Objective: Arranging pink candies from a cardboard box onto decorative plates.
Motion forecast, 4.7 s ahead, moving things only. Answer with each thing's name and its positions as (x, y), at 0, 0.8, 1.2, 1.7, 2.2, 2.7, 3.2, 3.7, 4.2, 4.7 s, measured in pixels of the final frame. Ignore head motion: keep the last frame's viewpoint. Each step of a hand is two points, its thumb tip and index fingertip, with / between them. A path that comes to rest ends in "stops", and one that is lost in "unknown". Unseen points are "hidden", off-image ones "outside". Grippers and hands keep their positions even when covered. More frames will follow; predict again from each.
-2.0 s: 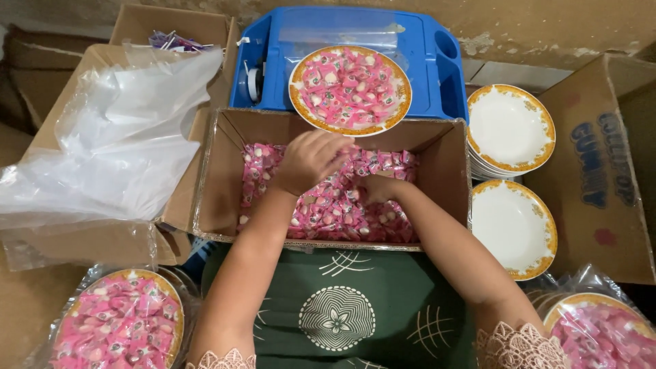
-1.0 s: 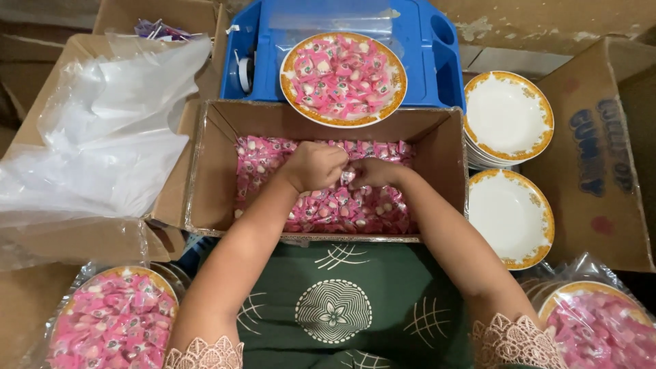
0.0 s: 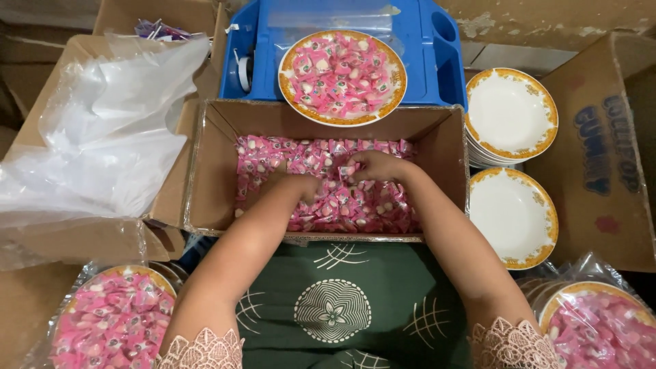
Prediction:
pink wrapped candy: (347, 172) (347, 133) (370, 102) (371, 100) (371, 100) (371, 100) hidden hidden hidden hidden
pink wrapped candy: hidden hidden hidden (323, 177) (323, 170) (324, 151) (320, 124) (313, 98) stops
left hand: (307, 207)/(319, 197) (317, 193)/(328, 181) (315, 200)/(327, 188) (323, 194)/(328, 179) (324, 188)/(327, 169) (322, 160)/(331, 143) (314, 127)/(317, 123) (302, 112)/(317, 105) (340, 173)/(345, 168) (312, 214)/(319, 209)
right hand: (352, 177)/(351, 168) (345, 143)/(340, 129) (379, 106)/(373, 92) (413, 116)/(408, 113) (355, 206)/(355, 186) (360, 198)/(352, 191) (359, 195)/(351, 186) (358, 192)/(347, 184) (359, 184)/(353, 171) (360, 179)/(350, 170)

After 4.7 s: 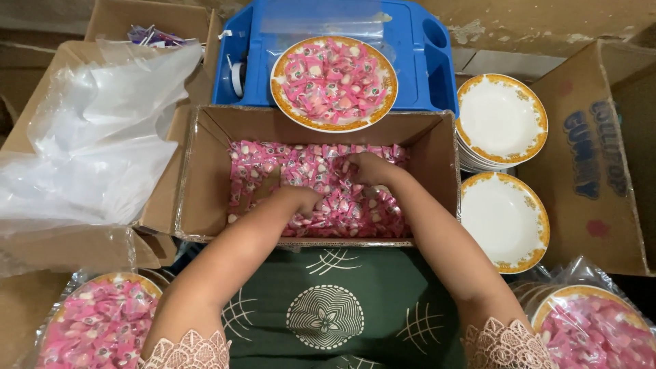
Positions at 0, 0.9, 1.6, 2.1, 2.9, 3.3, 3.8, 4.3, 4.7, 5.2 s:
pink wrapped candy: (351, 170) (341, 160) hidden hidden hidden hidden hidden hidden hidden hidden
pink wrapped candy: hidden hidden hidden hidden (317, 171) (353, 159) (313, 119) (321, 106) stops
left hand: (308, 218)/(314, 213) (310, 182)/(310, 180) (307, 178)/(314, 171) (308, 177)/(314, 170) (311, 180)/(318, 172) (345, 157)/(360, 150) (299, 122)/(316, 108) (323, 136)/(325, 111) (343, 174)/(340, 169) (310, 216)/(319, 202)
right hand: (355, 183)/(344, 173) (347, 157)/(342, 147) (409, 125)/(413, 117) (347, 194)/(358, 177) (356, 215)/(343, 200) (360, 215)/(351, 202) (362, 213)/(352, 199) (359, 215)/(349, 199) (357, 215)/(348, 195) (352, 203)/(345, 189)

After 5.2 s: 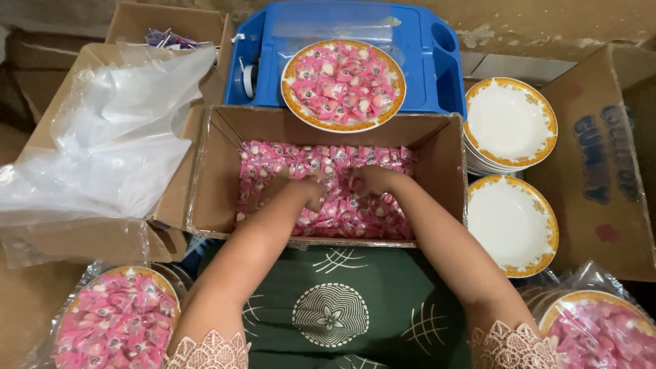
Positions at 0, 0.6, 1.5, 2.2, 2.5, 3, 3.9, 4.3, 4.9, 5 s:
pink wrapped candy: hidden hidden (336, 172) (350, 114) (362, 104) (365, 104) (368, 107) (368, 107) hidden hidden
pink wrapped candy: hidden hidden hidden hidden hidden hidden (323, 169) (327, 150) (337, 106) (333, 103)
left hand: (316, 215)/(325, 201) (307, 222)/(315, 215) (305, 208)/(319, 194) (307, 194)/(318, 173) (306, 199)/(318, 182) (307, 197)/(317, 180) (316, 176)/(327, 164) (355, 170)/(367, 159) (337, 120)/(344, 110) (335, 119)/(343, 108)
right hand: (357, 202)/(351, 188) (363, 228)/(346, 202) (348, 178)/(335, 171) (347, 117)/(350, 105) (352, 121)/(357, 102) (364, 114)/(368, 95) (356, 211)/(353, 190) (361, 231)/(348, 213) (358, 223)/(342, 207) (357, 221)/(343, 207)

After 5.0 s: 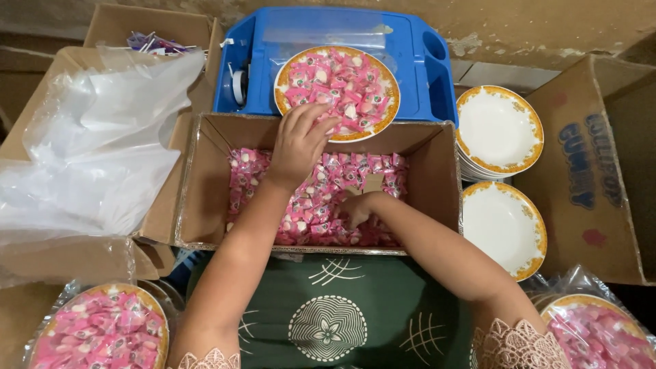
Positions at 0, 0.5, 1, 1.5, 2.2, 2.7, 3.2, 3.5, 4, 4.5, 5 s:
pink wrapped candy: hidden hidden hidden (346, 169) (367, 121) (371, 108) (374, 112) (374, 112) (374, 112) (374, 112) hidden
pink wrapped candy: hidden hidden hidden hidden hidden hidden hidden (319, 179) (316, 183) (341, 155) (378, 114)
left hand: (331, 131)/(340, 119) (335, 137)/(342, 112) (344, 149)/(349, 128) (302, 220)/(305, 193) (305, 228)/(307, 222) (300, 220)/(305, 221) (301, 219)/(316, 210) (305, 202)/(318, 185) (306, 193)/(319, 180) (358, 182)/(374, 177) (374, 130)/(382, 109)
right hand: (349, 230)/(335, 215) (350, 230)/(337, 217) (350, 222)/(337, 216) (353, 183)/(347, 171) (377, 128)/(374, 121) (372, 121)/(370, 107) (387, 112)/(388, 101) (406, 130)/(395, 138) (347, 225)/(340, 197) (360, 239)/(344, 226) (353, 235)/(341, 222)

